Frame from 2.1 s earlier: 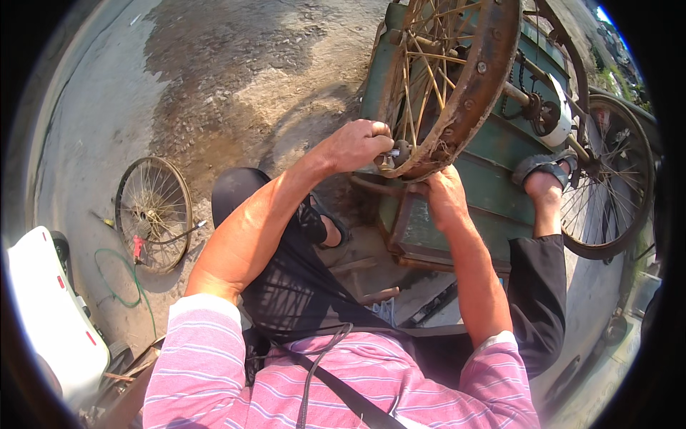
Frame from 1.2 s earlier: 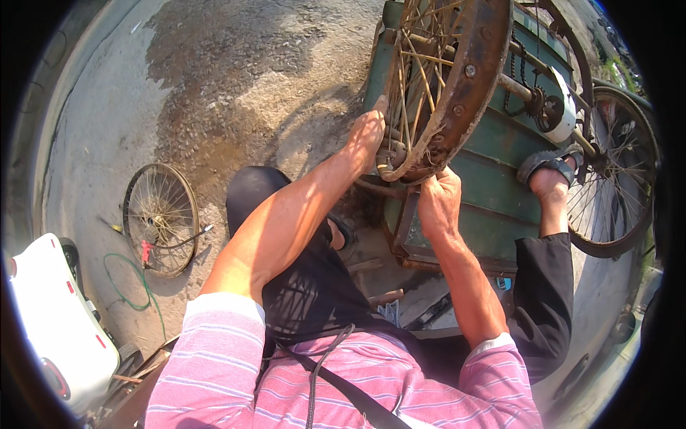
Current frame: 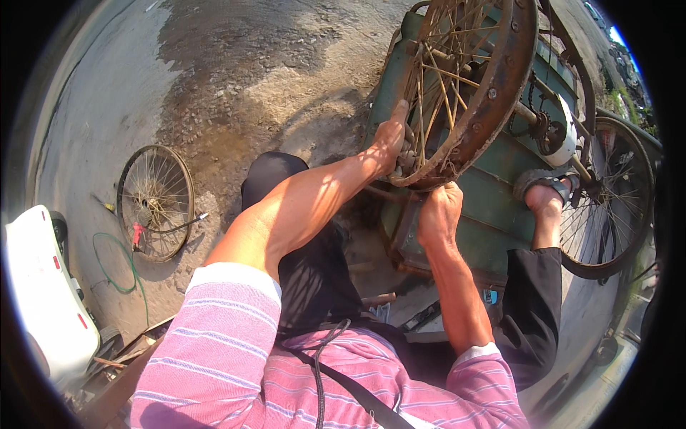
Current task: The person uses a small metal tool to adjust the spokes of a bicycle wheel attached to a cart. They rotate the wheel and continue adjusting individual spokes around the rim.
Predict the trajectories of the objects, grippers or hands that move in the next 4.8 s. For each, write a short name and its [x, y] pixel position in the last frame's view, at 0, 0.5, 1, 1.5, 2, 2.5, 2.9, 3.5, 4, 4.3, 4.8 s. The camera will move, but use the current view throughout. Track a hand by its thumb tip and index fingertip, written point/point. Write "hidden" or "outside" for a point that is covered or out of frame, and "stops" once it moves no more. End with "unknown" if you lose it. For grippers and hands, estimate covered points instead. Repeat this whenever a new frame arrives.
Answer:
rusty spoked cart wheel without tire: [466, 86] [468, 79] [471, 79] [471, 79] [470, 82] [470, 85] [468, 84] [463, 100] [405, 80] [401, 47] [391, 40]
small round metal spoke wrench: [408, 161] [412, 164] [415, 165] [416, 167] [417, 166] [416, 166] [413, 164] [405, 164] [399, 164] [395, 164] [390, 161]
left hand: [399, 102]/[417, 125] [419, 115]/[413, 139] [415, 124]/[411, 135] [415, 128]/[397, 139] [421, 134]/[404, 142] [421, 119]/[413, 149] [411, 140]/[396, 150] [376, 133]/[379, 157] [386, 172]/[383, 161] [389, 170]/[383, 157] [381, 180]/[389, 160]
right hand: [431, 166]/[416, 165] [432, 173]/[430, 165] [433, 171]/[425, 166] [430, 169]/[425, 165] [434, 168]/[424, 165] [431, 171]/[427, 165] [428, 172]/[419, 165] [426, 167]/[414, 165] [414, 167]/[406, 160] [411, 165]/[401, 156] [405, 165]/[399, 152]

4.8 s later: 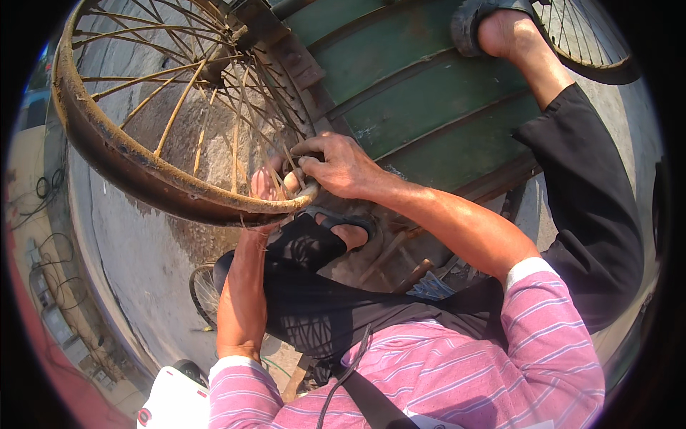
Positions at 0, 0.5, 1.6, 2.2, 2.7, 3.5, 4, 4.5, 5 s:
rusty spoked cart wheel without tire: [182, 102] [185, 97] [185, 101] [187, 88] [182, 94] [180, 99] [180, 99] [182, 96] [183, 101]
left hand: [311, 186]/[302, 162] [264, 165]/[278, 163] [285, 144]/[277, 137] [289, 174]/[288, 165] [292, 175]/[292, 164] [288, 171]/[292, 168] [281, 177]/[284, 169] [280, 183]/[282, 173] [263, 167]/[267, 163]
right hand: [306, 163]/[299, 151] [302, 165]/[300, 159] [297, 159]/[309, 167] [302, 170]/[304, 170] [301, 169]/[302, 165] [296, 177]/[301, 158] [303, 179]/[302, 164] [293, 182]/[294, 172] [303, 185]/[302, 186]

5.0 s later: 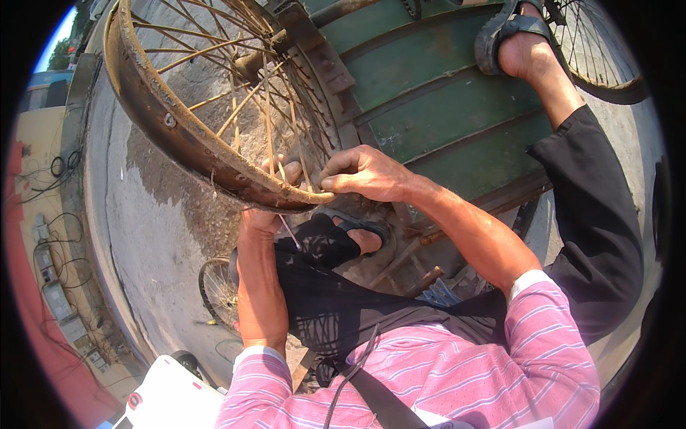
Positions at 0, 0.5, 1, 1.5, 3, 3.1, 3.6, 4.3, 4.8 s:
left hand: [290, 165]/[293, 162] [305, 169]/[308, 154] [307, 174]/[311, 159] [321, 175]/[316, 158] [313, 178]/[313, 152] [312, 179]/[315, 155] [306, 179]/[309, 153] [310, 178]/[309, 156] [306, 173]/[309, 152]
right hand: [327, 185]/[325, 186] [337, 151]/[340, 156] [331, 170]/[328, 169] [321, 160]/[320, 155] [317, 166]/[320, 165] [316, 167]/[320, 164] [309, 167]/[327, 162] [316, 159]/[325, 173] [317, 160]/[319, 172]

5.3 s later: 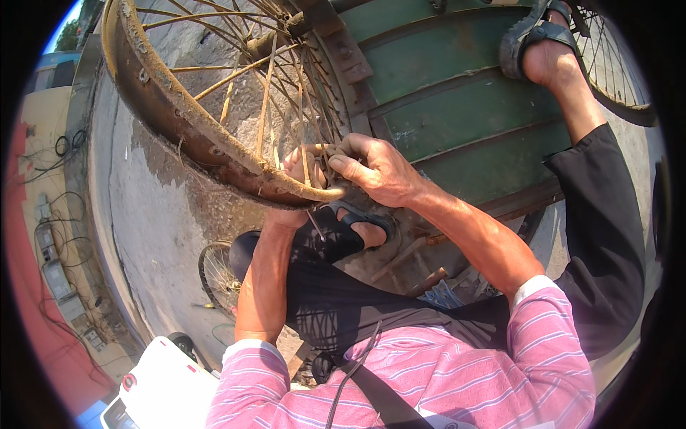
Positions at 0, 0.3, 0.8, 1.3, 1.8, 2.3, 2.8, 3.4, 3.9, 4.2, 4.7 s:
thin metal screwdriver: [315, 224] [320, 220] [321, 215] [325, 209] [327, 211] [327, 209] hidden hidden [294, 225] stops
left hand: [331, 170]/[328, 155] [326, 151]/[324, 157] [273, 136]/[302, 145] [286, 129]/[303, 140] [278, 127]/[295, 140] [302, 131]/[299, 133] [308, 141]/[308, 132] [313, 156]/[309, 151] [304, 159]/[314, 158] [308, 160]/[314, 158] [302, 157]/[306, 151]
right hand: [332, 163]/[338, 165] [333, 165]/[341, 166] [328, 145]/[321, 151] [326, 157]/[316, 171] [325, 159]/[302, 162] [309, 165]/[318, 169] [328, 158]/[342, 143] [340, 168]/[323, 148] [339, 170]/[323, 149] [326, 179]/[323, 150] [324, 171]/[328, 159]

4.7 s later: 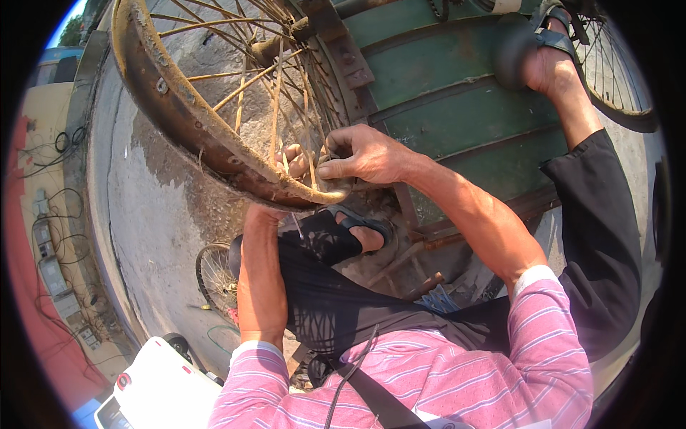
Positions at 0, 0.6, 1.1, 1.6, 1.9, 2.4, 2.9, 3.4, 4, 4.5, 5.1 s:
thin metal screwdriver: [297, 224] [305, 224] [302, 224] [302, 223] [298, 225] [293, 228] [297, 226] hidden hidden [310, 221] [305, 222]
left hand: [303, 161]/[306, 155] [322, 150]/[321, 152] [316, 165]/[323, 155] [299, 160]/[310, 155] [305, 159]/[301, 161] [310, 163]/[304, 162] [306, 166]/[307, 163] [314, 163]/[312, 155] [321, 155]/[311, 166] [329, 157]/[315, 163] [327, 162]/[320, 155]
right hand: [324, 174]/[328, 163] [335, 155]/[333, 153] [342, 151]/[341, 150] [330, 156]/[333, 152] [324, 155]/[330, 155] [324, 154]/[327, 153] [332, 153]/[332, 150] [336, 159]/[334, 153] [341, 167]/[336, 152] stops

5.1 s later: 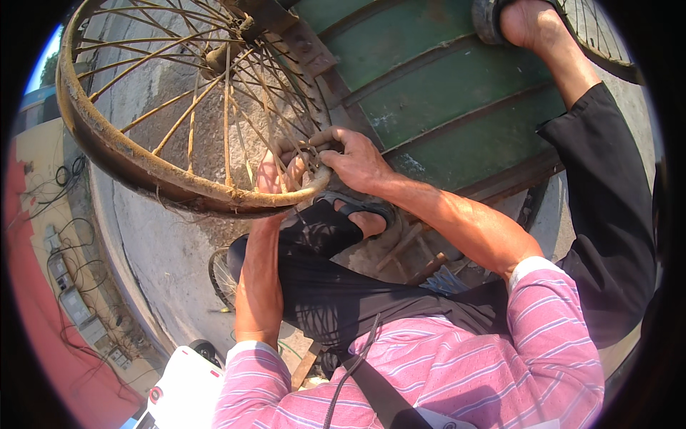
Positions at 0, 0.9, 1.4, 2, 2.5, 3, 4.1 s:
rusty spoked cart wheel without tire: [193, 94] [203, 96] [229, 56] [232, 50] [220, 58] [219, 82] [188, 103]
small round metal spoke wrench: [310, 158] [311, 163] hidden hidden hidden hidden [304, 172]
left hand: [306, 155]/[301, 148] [298, 167]/[300, 151] [317, 159]/[313, 148] [307, 161]/[307, 163] [301, 160]/[307, 165] [290, 166]/[289, 158] [294, 171]/[297, 158]
right hand: [326, 156]/[319, 143] [318, 153]/[320, 149] [303, 161]/[318, 162] [314, 158]/[319, 143] [303, 166]/[304, 153] [311, 166]/[312, 160] [321, 165]/[325, 162]

